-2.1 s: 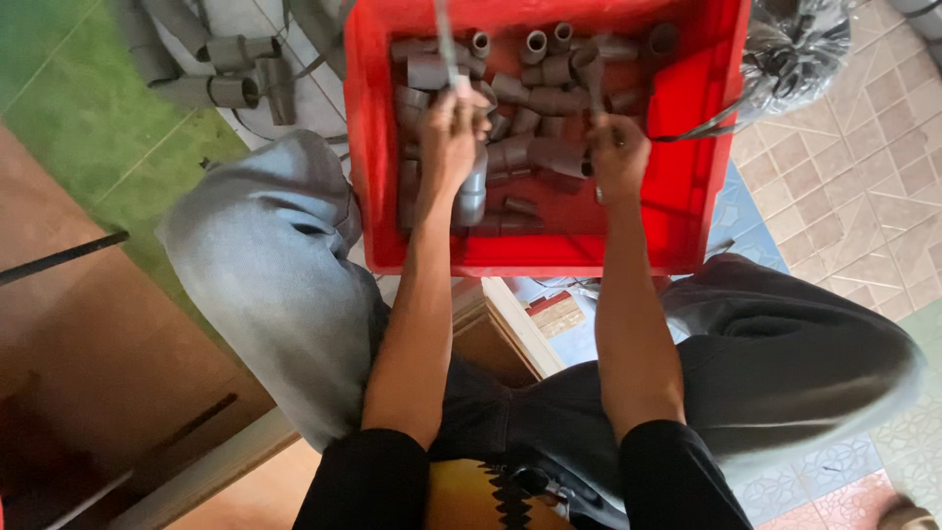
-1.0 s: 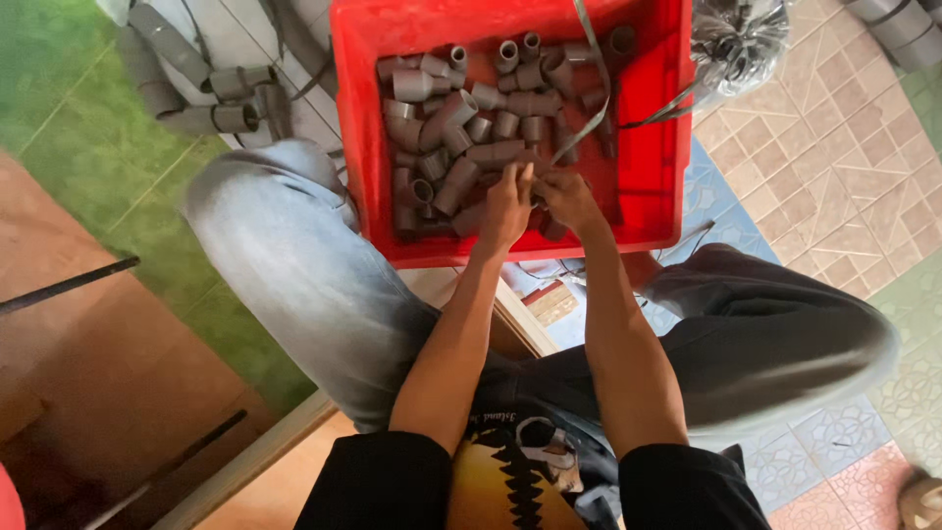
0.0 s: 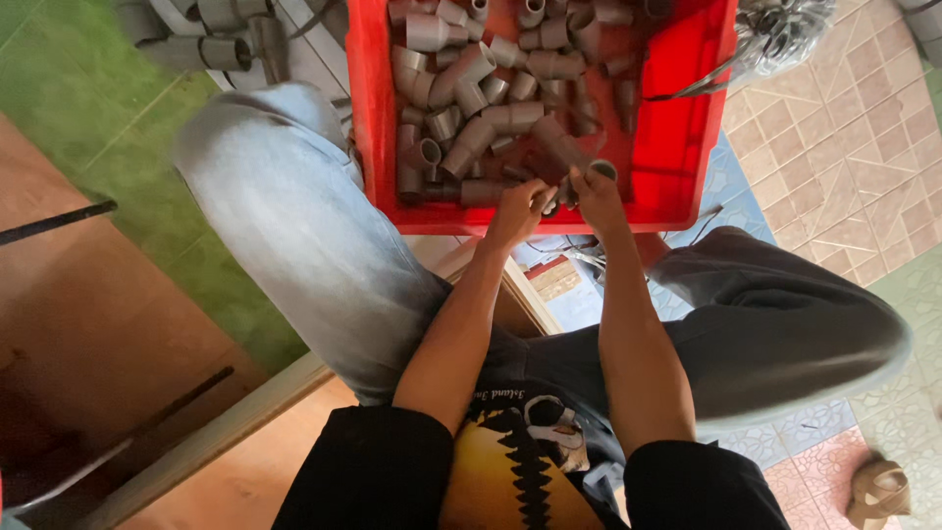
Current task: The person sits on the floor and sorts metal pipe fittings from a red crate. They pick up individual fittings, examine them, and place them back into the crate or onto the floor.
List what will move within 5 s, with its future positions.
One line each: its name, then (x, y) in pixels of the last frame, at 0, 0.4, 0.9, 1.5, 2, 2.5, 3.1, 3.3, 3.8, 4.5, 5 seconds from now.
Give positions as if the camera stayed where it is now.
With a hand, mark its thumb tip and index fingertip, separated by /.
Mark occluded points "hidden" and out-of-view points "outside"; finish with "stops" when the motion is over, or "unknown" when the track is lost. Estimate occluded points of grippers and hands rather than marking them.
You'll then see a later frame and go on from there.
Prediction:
bundle of grey pipe fittings: (527, 159) (524, 164) (552, 163) (561, 161) (561, 167) (542, 167) (524, 154) (539, 155) (517, 176) (539, 167) (553, 189)
dark plastic tie strap: (556, 191) (549, 191) (606, 88) (582, 96) (619, 103) (631, 121) (629, 142) (628, 126) (557, 116) (602, 108) (562, 123)
left hand: (561, 197)/(561, 198) (552, 188)/(549, 191) (572, 126)/(564, 120) (575, 99)/(555, 105) (564, 117)/(545, 131) (519, 99)/(511, 112) (492, 101)/(492, 121) (512, 98)/(529, 113) (525, 85)/(523, 76) (531, 117)/(523, 112) (573, 185)/(565, 175)
right hand: (563, 172)/(562, 188) (554, 202)/(544, 202) (588, 112)/(587, 142) (592, 115)/(567, 110) (586, 111)/(585, 132) (594, 117)/(567, 148) (635, 137)/(606, 157) (624, 125)/(604, 150) (546, 157)/(550, 172) (581, 139)/(586, 167) (565, 149)/(571, 168)

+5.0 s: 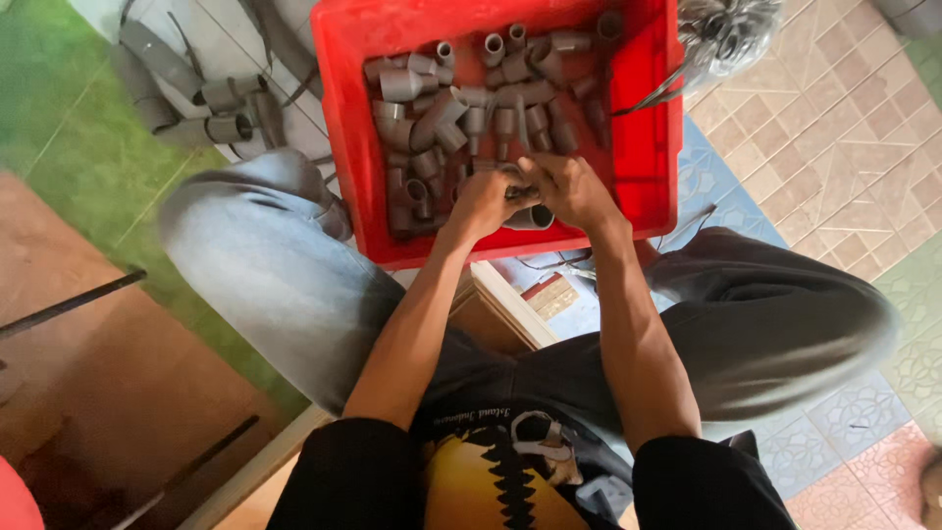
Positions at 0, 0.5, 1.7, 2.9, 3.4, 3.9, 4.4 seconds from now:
bundle of grey pipe fittings: (524, 209) (524, 216) (503, 214) (509, 203) (527, 205) stops
dark plastic tie strap: (523, 147) (514, 170) (526, 164) (514, 169) (552, 126) (543, 159) (525, 173)
left hand: (542, 203)/(535, 195) (534, 199)/(509, 214) (502, 202)/(482, 206) (493, 141)/(481, 131) (546, 192)/(545, 167) (539, 180)/(535, 184) (532, 169)/(528, 177)
right hand: (528, 171)/(538, 187) (545, 179)/(534, 180) (515, 166)/(507, 182) (515, 173)/(532, 194) (529, 167)/(534, 189) (532, 181)/(526, 177) (525, 192)/(534, 167)

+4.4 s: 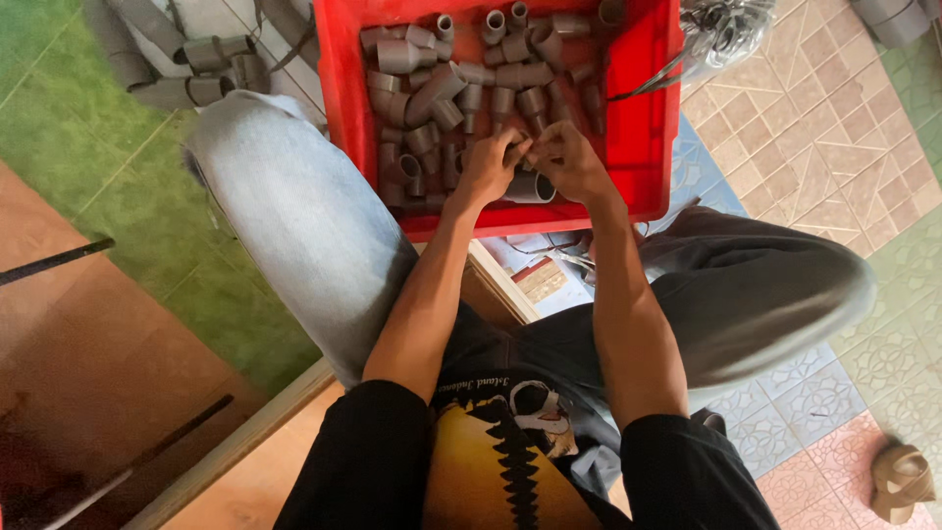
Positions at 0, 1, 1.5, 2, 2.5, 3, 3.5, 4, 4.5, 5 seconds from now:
bundle of grey pipe fittings: (527, 180) (510, 172) (504, 166) (509, 171) (512, 166) (496, 171) (492, 168) (492, 165) (481, 151) (492, 38)
dark plastic tie strap: (527, 147) (505, 157) (504, 156) (511, 170) (509, 180) (499, 188) (499, 199) (499, 192) (490, 185) (499, 79)
left hand: (535, 143)/(529, 151) (509, 133)/(497, 141) (489, 132)/(475, 147) (500, 145)/(487, 162) (507, 138)/(499, 163) (487, 145)/(466, 164) (511, 148)/(473, 176) (511, 145)/(478, 174) (505, 120)/(482, 139) outside/(474, 27)
right hand: (525, 167)/(535, 142) (495, 171)/(511, 165) (525, 168)/(540, 178) (534, 181)/(546, 182) (492, 183)/(513, 120) (499, 185)/(505, 145) (488, 197)/(502, 147) (477, 197)/(500, 172) (469, 185)/(488, 150) (470, 99)/(494, 35)

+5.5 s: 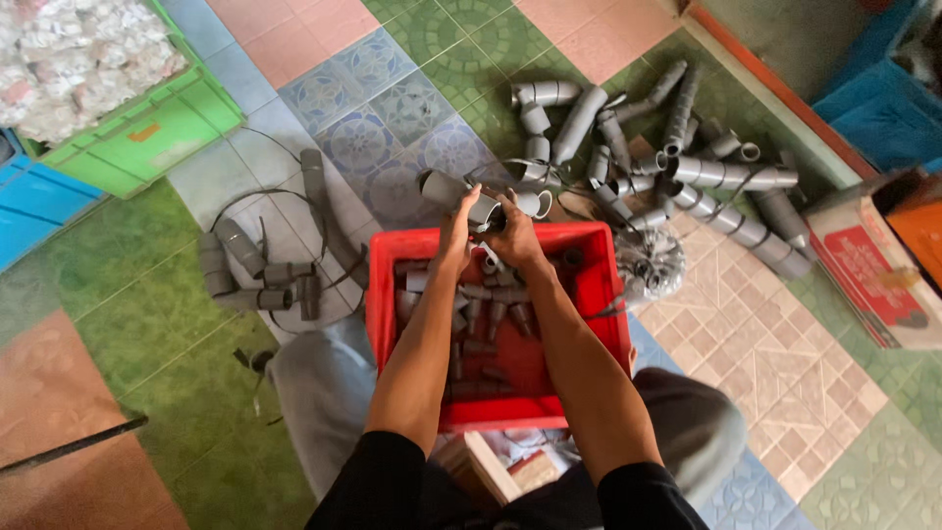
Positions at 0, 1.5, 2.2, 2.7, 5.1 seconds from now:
bundle of grey pipe fittings: (478, 203) (454, 121) (453, 140) (450, 141) (462, 152)
dark plastic tie strap: (486, 243) (472, 138) (489, 152) (487, 156) (489, 182)
left hand: (491, 181)/(473, 197) (464, 110)/(452, 122) (462, 123)/(440, 149) (458, 122)/(451, 151) unknown
right hand: (471, 240)/(480, 196) (451, 141)/(456, 110) (452, 176)/(457, 139) (451, 176)/(461, 138) unknown

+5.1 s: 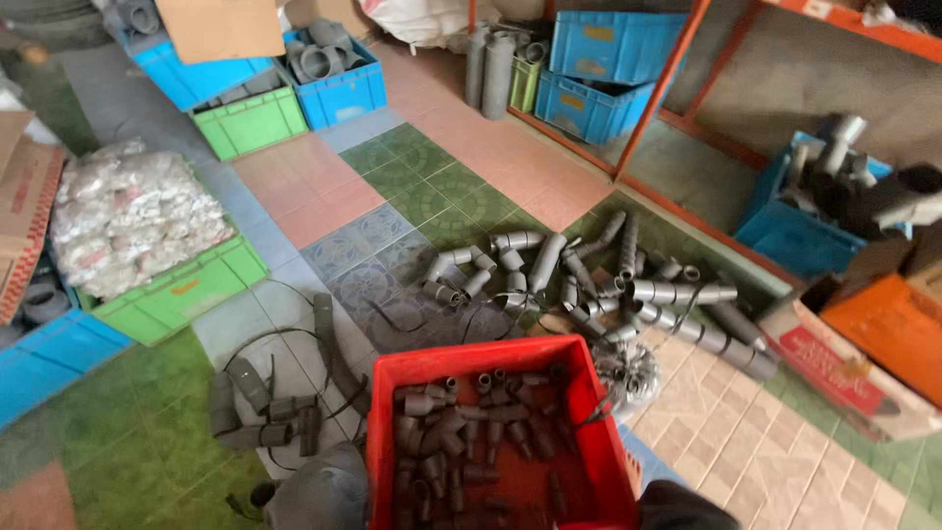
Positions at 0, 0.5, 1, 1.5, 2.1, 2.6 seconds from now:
long black raffia strand: (605, 405) (605, 405) (605, 405) (598, 409) (592, 420) (599, 401)

